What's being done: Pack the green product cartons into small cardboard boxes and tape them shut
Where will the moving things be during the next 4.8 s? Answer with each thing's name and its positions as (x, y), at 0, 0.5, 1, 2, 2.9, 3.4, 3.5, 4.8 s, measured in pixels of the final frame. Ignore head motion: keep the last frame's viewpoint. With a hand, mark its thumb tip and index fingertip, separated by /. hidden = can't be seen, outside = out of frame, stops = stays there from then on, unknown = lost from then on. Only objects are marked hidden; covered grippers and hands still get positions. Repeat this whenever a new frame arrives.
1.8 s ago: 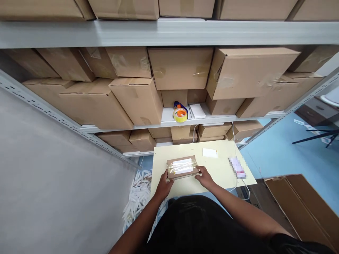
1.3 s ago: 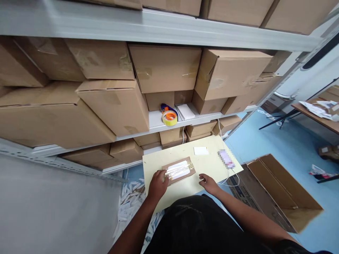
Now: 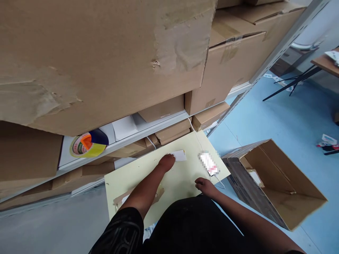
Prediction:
white adhesive label: (179, 156) (178, 157) (164, 160) (159, 167) (115, 217) outside outside (132, 248)
left hand: (172, 161)/(174, 163) (169, 162)/(171, 158) (160, 154)/(160, 159) (149, 167)/(149, 169) outside outside outside outside
right hand: (197, 185)/(194, 184) (186, 171)/(183, 166) (173, 168)/(164, 161) (172, 166)/(167, 158) (98, 241)/(108, 227) outside outside outside

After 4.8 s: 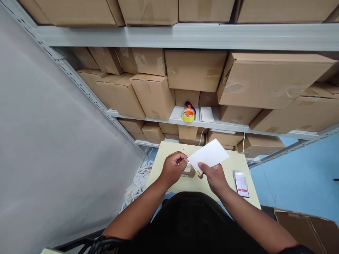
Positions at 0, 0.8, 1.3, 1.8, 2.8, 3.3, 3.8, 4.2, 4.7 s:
white adhesive label: (208, 156) (179, 161) (175, 165) (172, 160) (162, 164) (161, 159) (170, 161) (171, 171) (180, 163)
left hand: (187, 160)/(187, 163) (175, 160)/(175, 163) (173, 167)/(175, 169) (150, 179)/(152, 181) (117, 186)/(116, 186) (152, 171)/(152, 169) (163, 168)/(163, 170) (161, 173)/(165, 173) (173, 160)/(171, 164)
right hand: (199, 162)/(198, 163) (191, 158)/(195, 154) (176, 165)/(174, 168) (181, 155)/(180, 159) (169, 158)/(169, 163) (168, 156)/(170, 160) (172, 167)/(172, 168) (181, 171)/(182, 175) (191, 163)/(191, 167)

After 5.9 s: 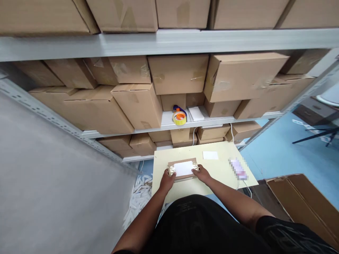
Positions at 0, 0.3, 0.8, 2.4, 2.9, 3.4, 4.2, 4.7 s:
small taped cardboard box: (183, 169) (182, 168) (184, 162) (331, 187) outside outside hidden hidden
white adhesive label: (183, 168) (182, 168) (184, 162) (333, 187) outside outside hidden hidden
left hand: (174, 173)/(171, 170) (171, 169)/(171, 170) (168, 161)/(171, 160) (321, 165)/(317, 168) outside/(330, 178) (290, 172)/(283, 175) (206, 230)/(205, 226) outside
right hand: (191, 169)/(195, 167) (193, 164)/(193, 168) (201, 163)/(197, 163) unknown

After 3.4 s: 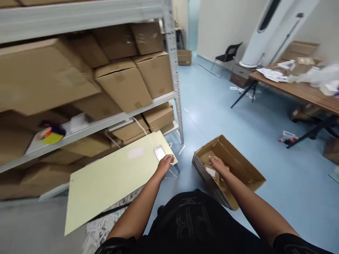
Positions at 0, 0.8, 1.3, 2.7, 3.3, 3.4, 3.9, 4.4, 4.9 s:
green product carton: hidden hidden hidden hidden hidden hidden outside (53, 225) (73, 197)
left hand: (172, 154)/(174, 156) outside/(78, 251) outside outside unknown

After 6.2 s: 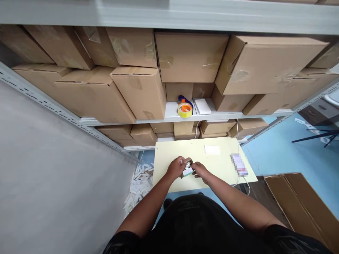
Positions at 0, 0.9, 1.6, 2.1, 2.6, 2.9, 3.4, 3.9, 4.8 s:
green product carton: (188, 169) (188, 167) (187, 170) (175, 169) (164, 168) stops
white tumbler bottle: hidden (188, 165) (189, 168) (184, 156) (169, 162) (162, 165) (184, 163) (207, 162) (213, 158)
left hand: (185, 163)/(186, 161) (186, 172)/(189, 163) (185, 173)/(189, 166) (181, 157)/(176, 146) unknown
right hand: (191, 165)/(193, 167) (188, 175)/(188, 158) (187, 177)/(186, 164) unknown

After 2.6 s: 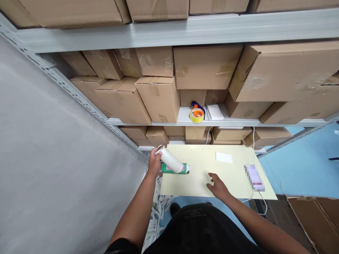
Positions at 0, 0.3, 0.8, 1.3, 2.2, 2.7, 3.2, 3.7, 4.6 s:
white tumbler bottle: (178, 163) (171, 165) (192, 166) (215, 167) (221, 164) (202, 163) (195, 164) (196, 174) (209, 177)
right hand: (208, 183)/(207, 174) (201, 183)/(201, 178) (197, 182)/(195, 171) (223, 178)/(214, 171) (227, 177)/(222, 166) (207, 177)/(206, 167) (197, 178)/(201, 167) (194, 166)/(198, 153) (206, 171)/(211, 161)

